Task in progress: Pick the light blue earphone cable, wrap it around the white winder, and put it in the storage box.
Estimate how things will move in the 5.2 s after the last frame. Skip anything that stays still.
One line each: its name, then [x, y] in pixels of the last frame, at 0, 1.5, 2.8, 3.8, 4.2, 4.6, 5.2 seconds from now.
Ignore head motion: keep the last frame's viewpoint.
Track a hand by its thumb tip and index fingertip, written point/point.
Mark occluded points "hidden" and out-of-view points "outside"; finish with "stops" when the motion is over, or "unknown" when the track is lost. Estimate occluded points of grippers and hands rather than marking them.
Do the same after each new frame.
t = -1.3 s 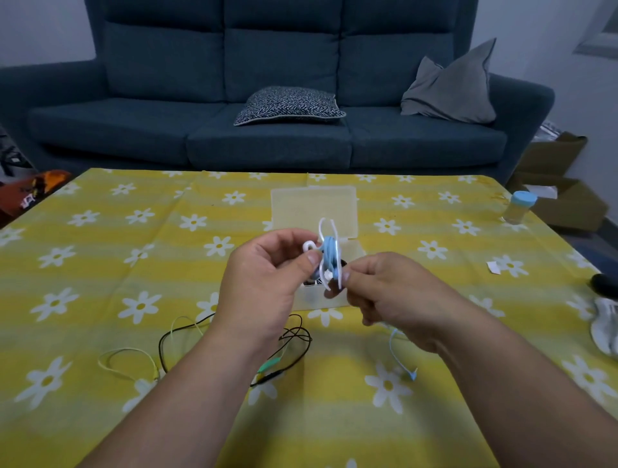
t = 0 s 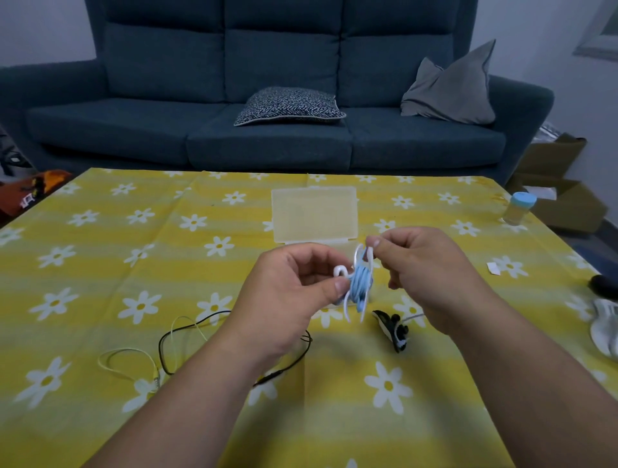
white cable winder: [357, 283] [356, 291] [328, 254] [353, 289] [349, 268] [309, 256] [325, 262]
light blue earphone cable: [359, 284] [359, 291] [329, 254] [353, 291] [348, 269] [311, 258] [329, 265]
left hand: [345, 284]/[351, 270] [347, 292]/[353, 279] [317, 258]/[322, 243] [341, 287]/[350, 278] [339, 269]/[343, 254] [303, 257]/[303, 246] [319, 268]/[322, 257]
right hand: [366, 237]/[363, 263] [378, 231]/[379, 258] [339, 278]/[343, 307] [369, 238]/[369, 261] [351, 263]/[349, 287] [324, 288]/[322, 320] [323, 289]/[329, 322]

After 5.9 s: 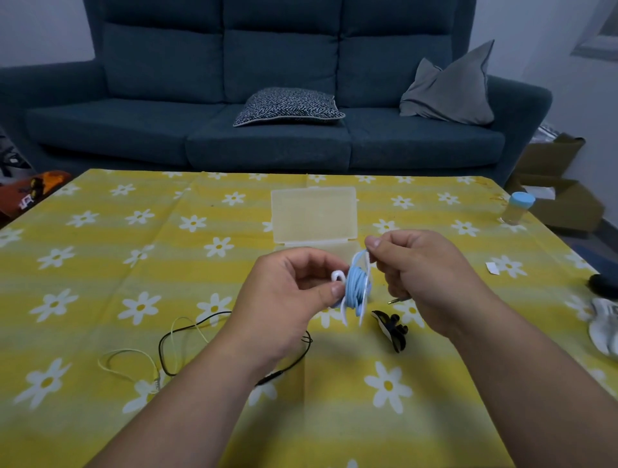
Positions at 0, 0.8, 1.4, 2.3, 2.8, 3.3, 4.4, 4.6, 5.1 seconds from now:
white cable winder: [354, 286] [309, 255] [322, 283] [329, 271] [330, 271] [328, 273] [337, 274] [340, 279] [326, 260]
light blue earphone cable: [355, 286] [311, 257] [327, 293] [341, 273] [335, 272] [331, 270] [336, 271] [337, 274] [325, 264]
left hand: [342, 290]/[350, 273] [301, 258]/[301, 246] [324, 281]/[332, 280] [346, 281]/[346, 250] [341, 280]/[332, 260] [338, 274]/[335, 252] [347, 283]/[339, 259] [350, 283]/[343, 265] [331, 273]/[316, 257]
right hand: [365, 239]/[372, 264] [324, 293]/[317, 321] [332, 283]/[328, 288] [347, 251]/[340, 251] [346, 258]/[342, 254] [345, 259]/[334, 257] [357, 255]/[361, 259] [354, 258]/[359, 263] [354, 245]/[355, 252]

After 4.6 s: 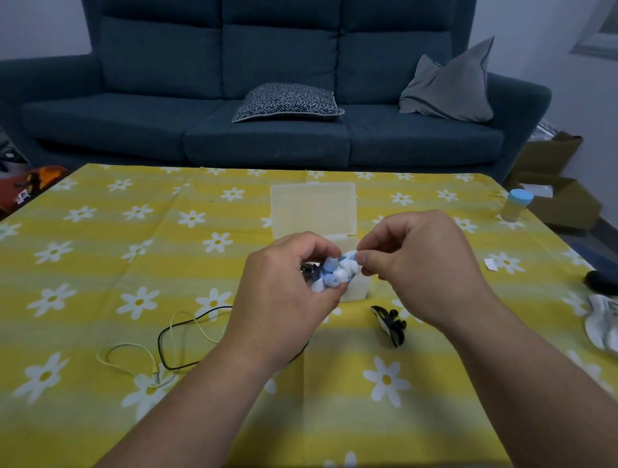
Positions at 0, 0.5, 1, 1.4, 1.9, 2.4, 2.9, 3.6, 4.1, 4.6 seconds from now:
white cable winder: [340, 272] [325, 254] [327, 265] [327, 268] [331, 274] [333, 269] [331, 246] [319, 254] [319, 263] [323, 277]
light blue earphone cable: [337, 267] [325, 258] [323, 267] [324, 270] [331, 273] [335, 274] [326, 253] [315, 262] [316, 263] [321, 284]
left hand: [350, 276]/[344, 258] [331, 267]/[317, 251] [337, 272]/[331, 252] [332, 273]/[332, 252] [341, 277]/[328, 264] [324, 254]/[327, 252] [322, 247]/[321, 249] [308, 260]/[313, 260] [301, 270]/[281, 262] [310, 263]/[314, 283]
right hand: [354, 252]/[360, 257] [354, 239]/[355, 245] [342, 264]/[340, 266] [344, 268]/[336, 269] [339, 262]/[324, 259] [328, 255]/[327, 244] [328, 260]/[314, 242] [325, 263]/[320, 245] [320, 273]/[311, 256] [314, 305]/[312, 299]

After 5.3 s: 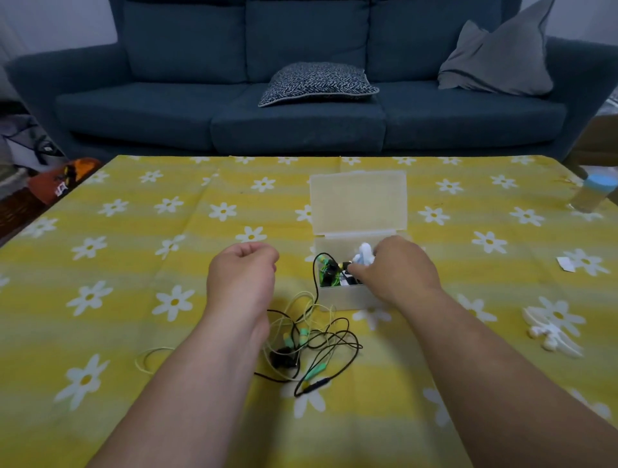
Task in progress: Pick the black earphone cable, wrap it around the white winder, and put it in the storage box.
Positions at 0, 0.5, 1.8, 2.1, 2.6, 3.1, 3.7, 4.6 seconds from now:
light blue earphone cable: [358, 259] hidden hidden [364, 273] stops
black earphone cable: [304, 352] [300, 351] [327, 356] [356, 332] [354, 386] [307, 359] [373, 342] [426, 364]
yellow-green earphone cable: [299, 333] [299, 333] [299, 333] [299, 333] [299, 333] [299, 333] [349, 359] [304, 356]
left hand: [273, 255]/[275, 249] [255, 254]/[257, 246] [343, 285]/[345, 274] [310, 337]/[317, 342] [337, 266]/[302, 304] [291, 204]/[271, 256] [368, 314]/[375, 249] [342, 300]/[321, 320]
right hand: [354, 261]/[375, 268] [313, 265]/[307, 243] [374, 222]/[347, 254] [524, 188]/[479, 214] [490, 352]/[541, 369] [347, 391]/[346, 402] [427, 238]/[441, 262] [472, 295]/[475, 288]

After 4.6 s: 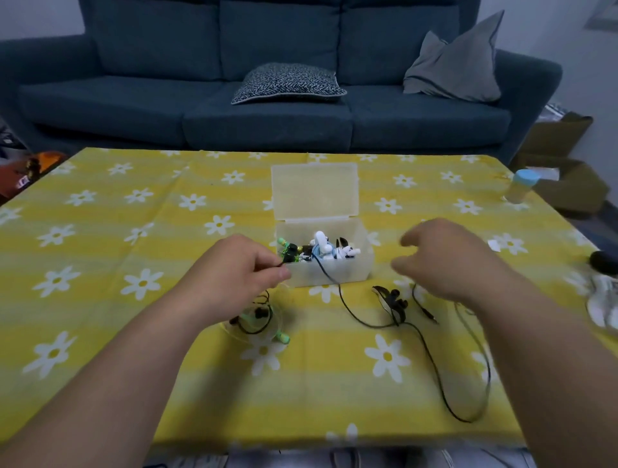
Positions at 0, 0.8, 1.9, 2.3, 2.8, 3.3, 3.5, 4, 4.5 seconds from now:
black earphone cable: [352, 314] [388, 244] [376, 302] [369, 312] [375, 302] [316, 256] stops
yellow-green earphone cable: [259, 320] [251, 328] [267, 297] [261, 308] [277, 286] [275, 286] [273, 287] [270, 294] [275, 280]
left hand: [289, 269]/[272, 287] [276, 280]/[281, 286] [264, 282]/[286, 265] [307, 271]/[305, 265] [285, 255]/[292, 254] [282, 239]/[286, 242] [280, 235]/[285, 241] [275, 235]/[283, 240] [264, 232]/[269, 228]
right hand: [398, 263]/[403, 258] [438, 163]/[454, 186] [328, 249]/[331, 272] [328, 252]/[329, 276] [336, 244]/[329, 261] [300, 278]/[312, 267] [284, 281]/[310, 270] [290, 284]/[324, 276] [318, 261]/[346, 262]

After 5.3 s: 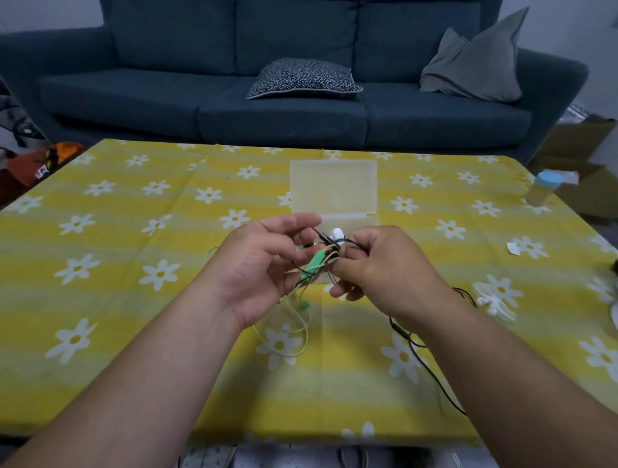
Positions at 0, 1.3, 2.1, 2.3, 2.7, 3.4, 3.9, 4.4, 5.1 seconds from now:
black earphone cable: [343, 249] [338, 255] [346, 223] [356, 205] [388, 195] [410, 224] [388, 260] [407, 276] [342, 312]
yellow-green earphone cable: [309, 275] [309, 294] [278, 315] [271, 304] [279, 289] [301, 284] [319, 324] [288, 311] [289, 307]
left hand: [307, 261]/[325, 226] [269, 237]/[271, 259] [294, 290]/[289, 289] [290, 293]/[277, 286] [289, 257]/[287, 279] [229, 254]/[233, 271] [339, 287]/[342, 269] [315, 255]/[310, 263] [320, 253]/[320, 255]
right hand: [327, 264]/[352, 270] [348, 222]/[347, 254] [350, 193]/[344, 229] [371, 175]/[360, 206] [414, 168]/[399, 184] [464, 173]/[438, 187] [362, 176]/[331, 203] [411, 223]/[411, 236] [335, 234]/[324, 279]

